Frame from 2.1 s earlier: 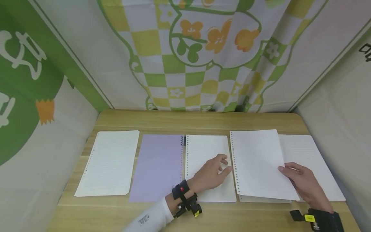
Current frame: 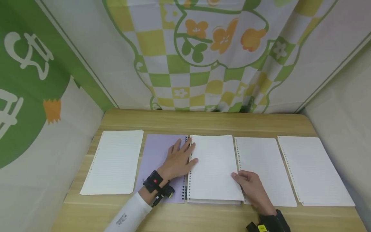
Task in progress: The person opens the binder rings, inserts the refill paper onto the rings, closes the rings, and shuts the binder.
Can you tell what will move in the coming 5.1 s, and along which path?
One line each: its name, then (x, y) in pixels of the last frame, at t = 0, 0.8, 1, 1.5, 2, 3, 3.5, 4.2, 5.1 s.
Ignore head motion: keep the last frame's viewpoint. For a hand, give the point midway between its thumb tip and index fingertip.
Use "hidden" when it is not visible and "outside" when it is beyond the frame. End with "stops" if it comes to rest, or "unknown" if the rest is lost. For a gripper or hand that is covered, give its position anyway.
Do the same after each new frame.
white punched refill sheet: (263, 170) (263, 170) (263, 170) (263, 170) (263, 170) (266, 172) (269, 170) (239, 165) (214, 168)
left hand: (191, 151) (190, 185) (190, 185) (199, 182) (238, 196) (237, 197) (237, 191) (205, 159) (185, 155)
right hand: (225, 173) (226, 175) (229, 174) (265, 164) (278, 166) (280, 175) (282, 179) (253, 175) (229, 175)

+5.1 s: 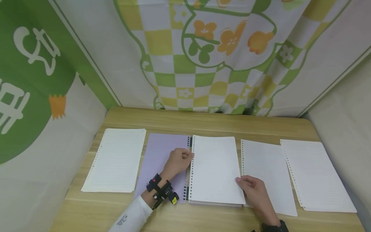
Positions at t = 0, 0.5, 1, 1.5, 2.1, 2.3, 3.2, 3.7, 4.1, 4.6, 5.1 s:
left hand: (188, 155) (194, 149) (194, 150) (194, 150) (193, 150) (193, 151) (188, 191) (190, 194) (200, 183) (237, 193) (237, 196)
right hand: (231, 177) (231, 177) (230, 178) (231, 177) (231, 177) (230, 177) (229, 178) (232, 179) (264, 168) (283, 169) (284, 168)

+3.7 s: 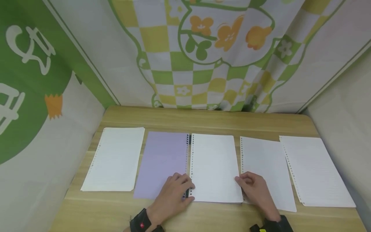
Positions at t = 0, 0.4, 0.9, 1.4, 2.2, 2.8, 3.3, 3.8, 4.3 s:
left hand: (189, 191) (200, 181) (236, 191) (236, 193) (236, 194) unknown
right hand: (231, 177) (263, 165) (282, 165) (284, 164) (283, 165) (272, 172) (273, 169) (269, 170) (276, 166)

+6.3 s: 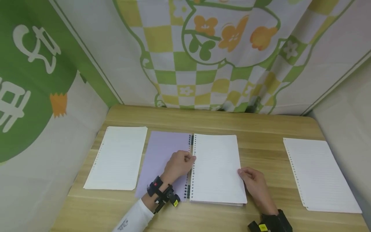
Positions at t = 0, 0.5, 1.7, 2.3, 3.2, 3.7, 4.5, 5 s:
white lined refill sheet: hidden hidden hidden hidden (317, 174) (296, 174) (280, 175) (279, 176)
left hand: (190, 158) (195, 151) (190, 182) (192, 184) (200, 180) (235, 186) (251, 198) (250, 198)
right hand: (233, 169) (232, 169) (230, 171) (232, 172) (292, 169) (273, 170) (262, 170) (293, 176)

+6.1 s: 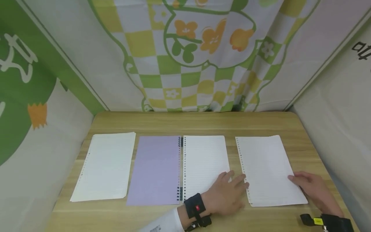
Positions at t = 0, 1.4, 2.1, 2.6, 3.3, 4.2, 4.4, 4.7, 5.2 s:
white lined refill sheet: (268, 170) (208, 167) stops
left hand: (239, 189) (179, 151) (180, 149) (184, 153) (183, 183) (190, 183) (209, 181) (237, 191) (243, 198)
right hand: (282, 172) (223, 171) (221, 171) (221, 170) (222, 172) (258, 160) (269, 164) (278, 176) (280, 178)

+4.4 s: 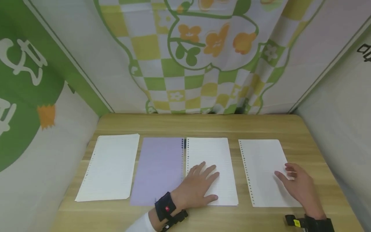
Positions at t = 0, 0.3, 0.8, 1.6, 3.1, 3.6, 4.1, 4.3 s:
white lined refill sheet: (268, 172) (268, 172) (269, 172) (272, 172) (213, 167) (210, 170) stops
left hand: (212, 183) (240, 194) (246, 201) (245, 199) (183, 156) (180, 159) (188, 151) (188, 151)
right hand: (273, 167) (282, 179) (284, 181) (290, 183) (229, 178) (226, 181) stops

